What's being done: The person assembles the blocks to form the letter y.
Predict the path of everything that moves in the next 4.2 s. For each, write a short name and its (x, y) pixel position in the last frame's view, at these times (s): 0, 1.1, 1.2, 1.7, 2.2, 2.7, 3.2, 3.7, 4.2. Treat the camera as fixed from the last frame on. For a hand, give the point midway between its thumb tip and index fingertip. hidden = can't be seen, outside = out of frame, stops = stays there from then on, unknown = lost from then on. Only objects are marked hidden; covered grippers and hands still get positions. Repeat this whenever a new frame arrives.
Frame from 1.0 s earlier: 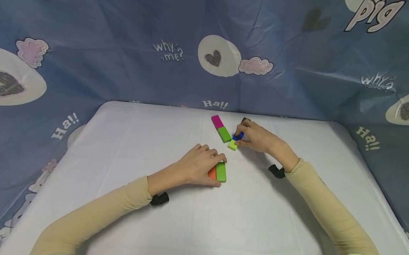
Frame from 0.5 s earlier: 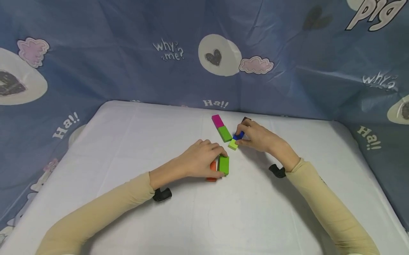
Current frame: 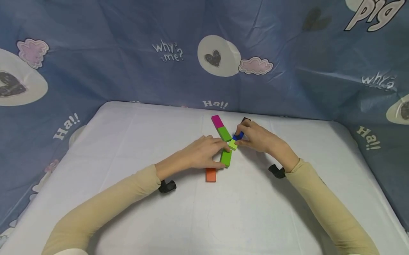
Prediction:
left hand: (223, 160) (223, 159) (223, 159) (223, 158) (223, 158) (217, 157) (214, 166) (212, 172) (211, 175)
right hand: (233, 140) (233, 141) (232, 140) (232, 140) (232, 140) (232, 141) (228, 143) (229, 149) (227, 152)

